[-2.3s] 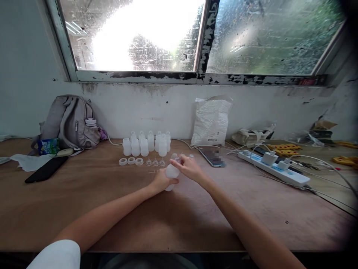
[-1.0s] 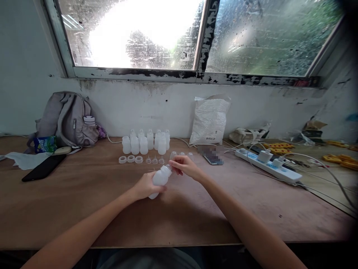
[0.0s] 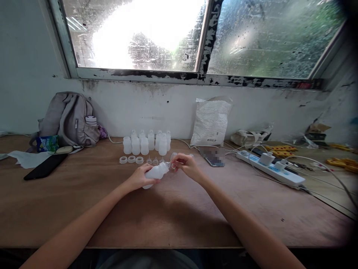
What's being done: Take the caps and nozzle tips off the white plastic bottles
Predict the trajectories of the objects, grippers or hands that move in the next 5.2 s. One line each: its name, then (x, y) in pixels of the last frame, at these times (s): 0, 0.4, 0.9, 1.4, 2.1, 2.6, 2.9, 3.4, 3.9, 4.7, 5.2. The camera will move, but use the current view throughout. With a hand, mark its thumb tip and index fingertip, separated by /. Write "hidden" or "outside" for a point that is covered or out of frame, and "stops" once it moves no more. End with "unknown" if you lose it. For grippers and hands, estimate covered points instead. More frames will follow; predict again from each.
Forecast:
white plastic bottle: (153, 176) (153, 173) (154, 168) (154, 143) (151, 147) stops
white screw collar ring: (164, 167) (171, 162) (166, 175) (166, 175) (166, 175) (160, 176) (159, 178) (160, 182) (157, 178) (122, 165) (120, 165)
clear nozzle tip: (169, 164) (175, 159) (166, 171) (166, 171) (166, 171) (164, 176) (163, 178) (164, 181) (162, 178) (148, 164) (148, 165)
left hand: (159, 181)/(158, 172) (157, 176)/(155, 165) (157, 175)/(155, 160) (160, 182)/(164, 176) (162, 186)/(164, 183) (159, 182)/(161, 170) (160, 183)/(160, 173) (163, 188)/(161, 178) (160, 186)/(160, 175) (125, 168)/(123, 163) (122, 168)/(119, 163)
right hand: (173, 163)/(172, 164) (175, 158)/(174, 157) (160, 165)/(161, 164) (157, 138)/(157, 138) (154, 145)/(155, 144) (165, 175)/(167, 174) (162, 179)/(164, 176) (163, 180)/(164, 180) (165, 183)/(163, 176) (149, 168)/(151, 163) (150, 168)/(150, 161)

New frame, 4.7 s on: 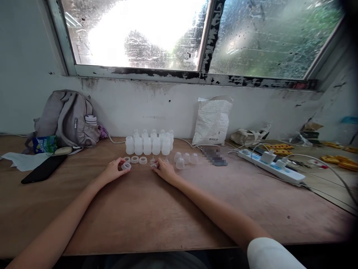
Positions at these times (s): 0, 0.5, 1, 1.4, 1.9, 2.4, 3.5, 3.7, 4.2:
white plastic bottle: (166, 147) (166, 147) (166, 147) (166, 147) (167, 147) (163, 179) (164, 188) (166, 186) (164, 183)
clear plastic cap: (166, 136) (166, 136) (166, 136) (167, 137) (174, 138) (175, 172) (177, 185) (177, 183) (177, 181)
white screw collar ring: hidden hidden hidden hidden (171, 141) (171, 173) (173, 186) (173, 183) (172, 181)
left hand: (129, 170)/(126, 164) (126, 169)/(122, 164) (133, 169)/(132, 163) (138, 174)/(140, 169) (143, 178)/(146, 166) (164, 186)/(164, 173) (163, 194)/(166, 179) (160, 191)/(166, 177) (163, 193)/(165, 181)
right hand: (153, 169)/(155, 164) (155, 168)/(154, 162) (161, 158)/(158, 155) (167, 141)/(167, 133) (171, 142)/(173, 134) (174, 162)/(174, 169) (172, 169)/(172, 180) (170, 170)/(174, 188) (173, 179)/(172, 178)

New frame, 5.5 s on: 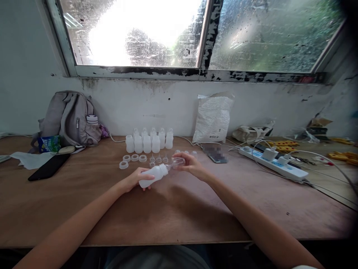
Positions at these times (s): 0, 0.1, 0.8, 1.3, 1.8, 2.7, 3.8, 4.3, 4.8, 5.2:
white plastic bottle: (150, 177) (151, 172) (153, 174) (156, 176) (158, 181) (160, 182) (157, 186) (160, 182) (157, 177) (156, 177)
clear plastic cap: (177, 162) (186, 153) (190, 161) stops
white screw collar ring: (163, 170) (161, 163) (163, 162) (167, 168) (170, 181) (168, 190) (169, 181) (172, 181) (167, 177) (168, 175)
clear nozzle tip: (169, 167) (166, 159) (167, 157) (171, 165) (174, 180) hidden hidden hidden hidden (173, 172)
left hand: (156, 177)/(158, 176) (154, 171)/(158, 171) (157, 175)/(160, 170) (160, 181)/(160, 172) (159, 188)/(162, 175) (154, 177)/(163, 176) (163, 191)/(162, 186) (161, 188)/(162, 174) (155, 180)/(158, 169) (159, 187)/(160, 172)
right hand: (176, 168)/(175, 158) (182, 158)/(183, 150) (188, 165)/(190, 156) (177, 162)/(175, 165) (170, 186)/(167, 177) (166, 201)/(167, 199) (172, 182)/(167, 178) (171, 175)/(169, 175) (168, 171)/(167, 175) (169, 178)/(166, 169)

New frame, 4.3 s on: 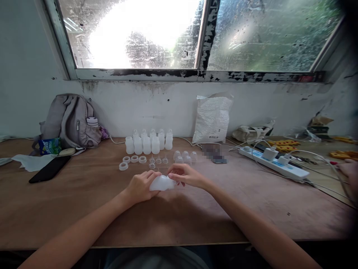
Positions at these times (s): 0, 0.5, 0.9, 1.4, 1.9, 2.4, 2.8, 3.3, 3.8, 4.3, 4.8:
white plastic bottle: (159, 183) (156, 179) (155, 178) (155, 181) (151, 170) (155, 172) (168, 140) (163, 147) stops
white screw collar ring: (171, 182) (166, 178) (167, 176) (166, 178) (168, 177) (163, 180) (163, 180) (163, 180) (162, 180) (157, 179) (157, 179)
clear nozzle tip: hidden hidden (172, 173) (171, 176) (170, 174) (164, 175) (164, 175) (164, 175) (163, 176) stops
left hand: (160, 189)/(161, 175) (155, 182)/(158, 170) (158, 188)/(159, 173) (158, 188)/(159, 173) (156, 174)/(155, 167) (157, 174)/(156, 168) (156, 175)/(154, 170) (160, 186)/(162, 182) (159, 186)/(162, 182) (159, 185)/(159, 173) (158, 185)/(160, 175)
right hand: (170, 176)/(168, 176) (167, 172)/(166, 176) (168, 179)/(165, 170) (167, 181)/(165, 170) (167, 182)/(168, 170) (165, 168)/(164, 166) (171, 136)/(171, 135) (166, 143)/(165, 140) (162, 164)/(162, 163) (161, 176)/(159, 174) (161, 179)/(161, 177)

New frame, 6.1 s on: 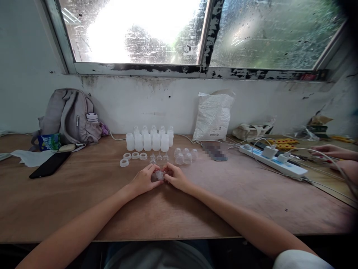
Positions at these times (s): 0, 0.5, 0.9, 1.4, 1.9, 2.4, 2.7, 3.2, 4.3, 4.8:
white plastic bottle: (170, 137) (170, 137) (170, 137) (170, 137) (170, 137) (170, 137) (170, 137) (168, 138) (151, 172) (156, 174)
white screw collar ring: (159, 176) (157, 174) (146, 166) (135, 161) stops
clear nozzle tip: (163, 175) (162, 174) (162, 168) (159, 162) stops
clear plastic cap: (171, 129) (171, 129) (171, 129) (171, 129) (171, 129) (171, 129) (171, 129) (171, 129) (172, 167) (174, 171)
left hand: (162, 182)/(162, 171) (160, 180)/(160, 171) (148, 171)/(150, 160) (136, 166)/(137, 158) (135, 164)/(135, 159) (144, 168)/(147, 165) (149, 173)/(152, 169) (148, 172)/(151, 170) (155, 176)/(156, 166) (162, 182)/(160, 171)
right hand: (166, 176)/(164, 173) (167, 176)/(165, 172) (166, 170)/(162, 167) (161, 164)/(160, 158) (161, 163)/(161, 158) (162, 163)/(160, 159) (165, 155)/(163, 153) (172, 131)/(171, 126) (171, 159)/(168, 169) (177, 158)/(182, 171)

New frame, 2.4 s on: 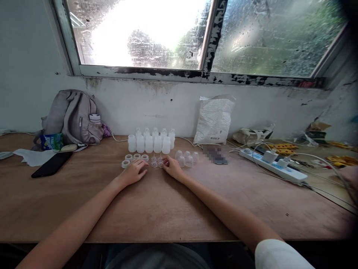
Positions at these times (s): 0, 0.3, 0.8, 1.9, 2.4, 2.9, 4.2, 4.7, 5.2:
white plastic bottle: (172, 140) (172, 140) (171, 141) (158, 173) (161, 176) (161, 180) (162, 177) (162, 179) (160, 181)
clear plastic cap: (172, 132) (172, 132) (173, 132) (174, 169) (176, 173) (179, 177) (178, 175) (178, 174) (175, 181)
left hand: (146, 170)/(149, 166) (151, 174)/(154, 171) (150, 174)/(153, 171) (157, 178)/(158, 168) (164, 183)/(162, 173) (163, 177)/(165, 184) (165, 186)/(163, 172) (164, 185)/(163, 170) (153, 181)/(163, 177)
right hand: (163, 165)/(162, 161) (166, 157)/(164, 155) (173, 134)/(172, 128) (173, 161)/(170, 171) (180, 160)/(184, 173) (180, 167)/(184, 177) (178, 163)/(183, 174) (176, 167)/(180, 173) (171, 192)/(171, 189)

